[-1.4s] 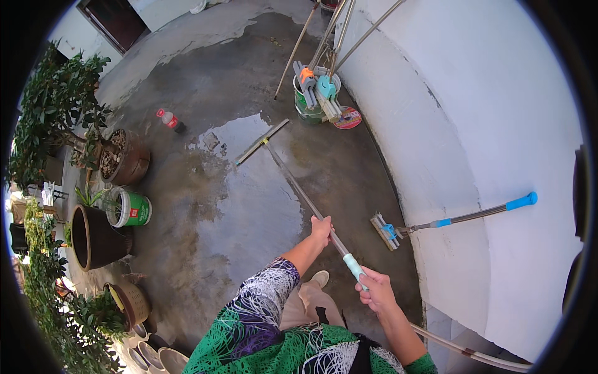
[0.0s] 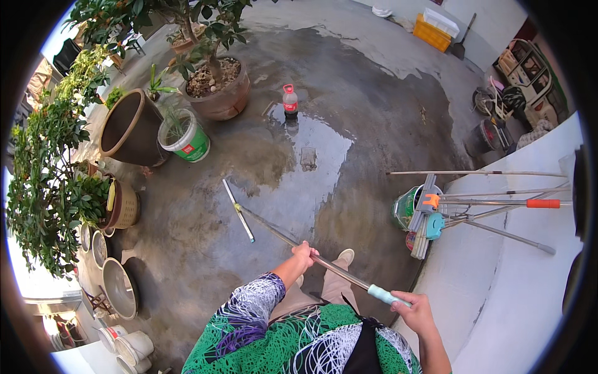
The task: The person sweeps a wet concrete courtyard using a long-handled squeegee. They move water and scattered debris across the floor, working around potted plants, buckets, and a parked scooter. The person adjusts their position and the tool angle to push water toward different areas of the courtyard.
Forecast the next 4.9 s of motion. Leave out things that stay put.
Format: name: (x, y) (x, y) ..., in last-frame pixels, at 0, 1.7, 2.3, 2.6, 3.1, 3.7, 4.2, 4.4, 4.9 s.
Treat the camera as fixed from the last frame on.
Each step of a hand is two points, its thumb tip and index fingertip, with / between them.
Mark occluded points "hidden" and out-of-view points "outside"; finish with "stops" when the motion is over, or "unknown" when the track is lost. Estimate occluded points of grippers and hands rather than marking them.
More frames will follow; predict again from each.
long-handled metal floor squeegee: (288, 240) (408, 172) (402, 111) (396, 104) (377, 106) (414, 85) (390, 58) (367, 59) (405, 68)
left hand: (305, 240)/(303, 245) (430, 180)/(429, 181) (425, 128)/(423, 130) (419, 122)/(415, 124) (389, 126)/(385, 129) (430, 102)/(426, 105) (404, 78)/(403, 81) (374, 80)/(374, 82) (414, 87)/(411, 89)
right hand: (395, 304)/(393, 295) (525, 188)/(527, 177) (499, 134)/(501, 125) (493, 128)/(493, 129) (469, 128)/(467, 127) (490, 91)/(489, 93) (457, 57)/(457, 60) (437, 70)/(437, 70) (474, 80)/(473, 80)

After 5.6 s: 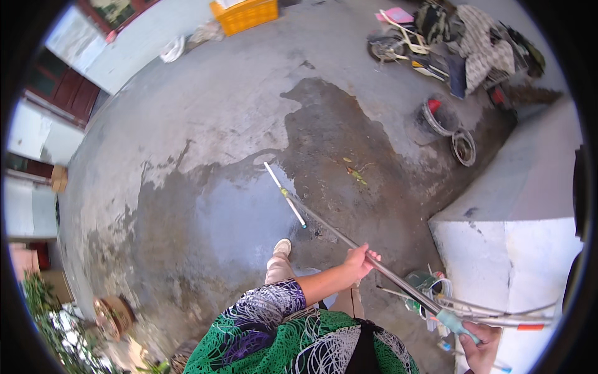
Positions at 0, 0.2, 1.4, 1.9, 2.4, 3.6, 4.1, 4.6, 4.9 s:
long-handled metal floor squeegee: (346, 239) (329, 244) (321, 353) (301, 313) (267, 273) (331, 297) (381, 341) (421, 317) (430, 298)
left hand: (369, 244)/(369, 249) (343, 257)/(344, 262) (299, 362)/(295, 360) (277, 316)/(274, 314) (261, 271)/(259, 268) (285, 295)/(284, 294) (339, 339)/(338, 338) (379, 324)/(376, 324) (384, 307)/(382, 307)
right hand: (469, 337)/(471, 324) outside/(430, 362) outside outside (105, 333)/(122, 346) outside unknown

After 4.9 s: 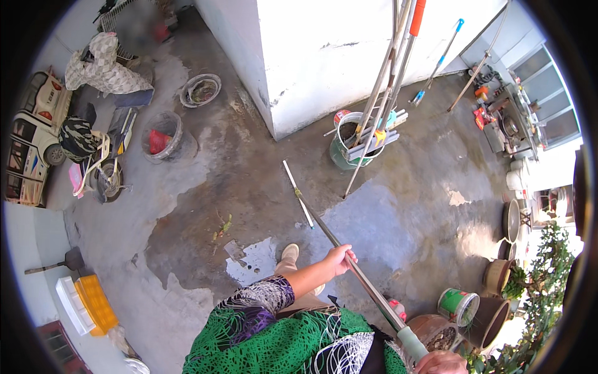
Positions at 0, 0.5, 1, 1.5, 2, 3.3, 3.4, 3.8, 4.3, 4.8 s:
long-handled metal floor squeegee: (334, 239) (307, 246) (343, 200) (328, 196) (301, 214) (244, 172) (239, 182) (234, 227) (253, 294) (296, 289)
left hand: (350, 246)/(350, 250) (324, 250)/(322, 255) (364, 208)/(362, 212) (346, 202)/(345, 206) (323, 219)/(323, 225) (268, 173)/(267, 180) (266, 182)/(266, 188) (262, 217)/(263, 222) (267, 262)/(267, 271) (317, 257)/(316, 266)
right hand: outside/(436, 370) outside (435, 355)/(435, 342) (399, 320)/(399, 320) (402, 350)/(402, 345) (302, 262)/(305, 260) (307, 273)/(312, 272) (318, 330)/(324, 327) outside outside

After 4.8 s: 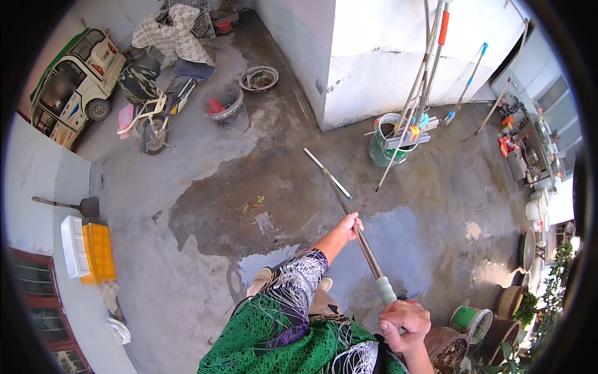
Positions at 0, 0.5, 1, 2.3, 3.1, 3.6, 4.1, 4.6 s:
long-handled metal floor squeegee: (347, 209) (273, 223) (223, 242) (177, 261) (143, 261) (137, 318) (133, 296) (133, 267)
left hand: (358, 211)/(356, 218) (305, 229)/(300, 235) (258, 242)/(253, 246) (218, 283)/(212, 283) (184, 269)/(177, 267) (171, 325)/(168, 322) (166, 303)/(161, 301) (169, 276)/(166, 275)
right hand: (381, 320)/(387, 322) (226, 335)/(232, 340) (170, 344)/(172, 347) (76, 303)/(80, 302) (72, 303)/(74, 304) (62, 296)/(64, 297) (61, 295)/(61, 294) (69, 300)/(70, 298)

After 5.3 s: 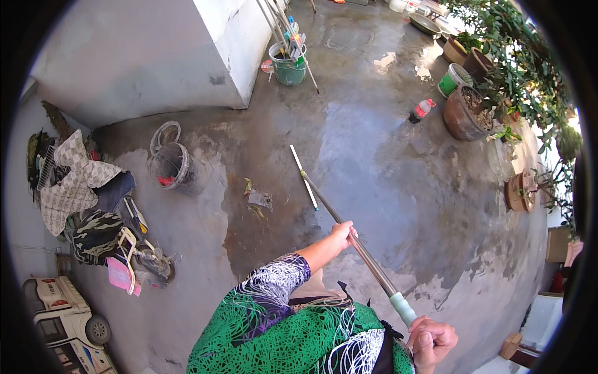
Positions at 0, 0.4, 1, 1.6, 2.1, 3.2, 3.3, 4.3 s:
long-handled metal floor squeegee: (336, 218) (335, 204) (304, 248) (293, 177) (296, 166) (328, 184) (329, 184) (265, 180)
left hand: (353, 223)/(351, 227) (351, 211)/(350, 215) (309, 244)/(311, 245) (314, 170)/(314, 174) (303, 163)/(305, 165) (324, 174)/(326, 176) (325, 175)/(327, 177) (291, 171)/(288, 180)
right hand: (429, 334)/(427, 332) (481, 274)/(473, 273) (407, 160)/(411, 168) (375, 52)/(377, 58) (363, 40)/(365, 45) (328, 44)/(333, 48) (326, 45)/(331, 48) (381, 103)/(381, 112)

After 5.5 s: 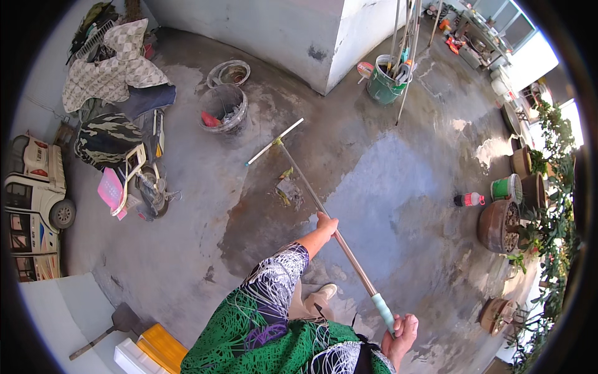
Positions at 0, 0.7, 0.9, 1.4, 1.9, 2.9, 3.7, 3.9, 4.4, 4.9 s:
long-handled metal floor squeegee: (320, 206) (313, 235) (315, 237) (334, 193) (331, 228) (372, 219) (335, 249) (324, 262) (349, 310) (327, 296)
left hand: (336, 222)/(325, 218) (329, 268)/(317, 261) (331, 269)/(316, 260) (341, 217)/(331, 209) (341, 262)/(325, 251) (381, 243)/(375, 239) (350, 266)/(345, 265) (339, 272)/(336, 271) (357, 314)/(354, 314) (336, 315)/(333, 308)
right hand: (414, 318)/(408, 320) (391, 368)/(383, 369) (384, 370)/(376, 369) (371, 315)/(362, 310) (368, 368)/(360, 368) (395, 357)/(401, 345) outside outside outside outside

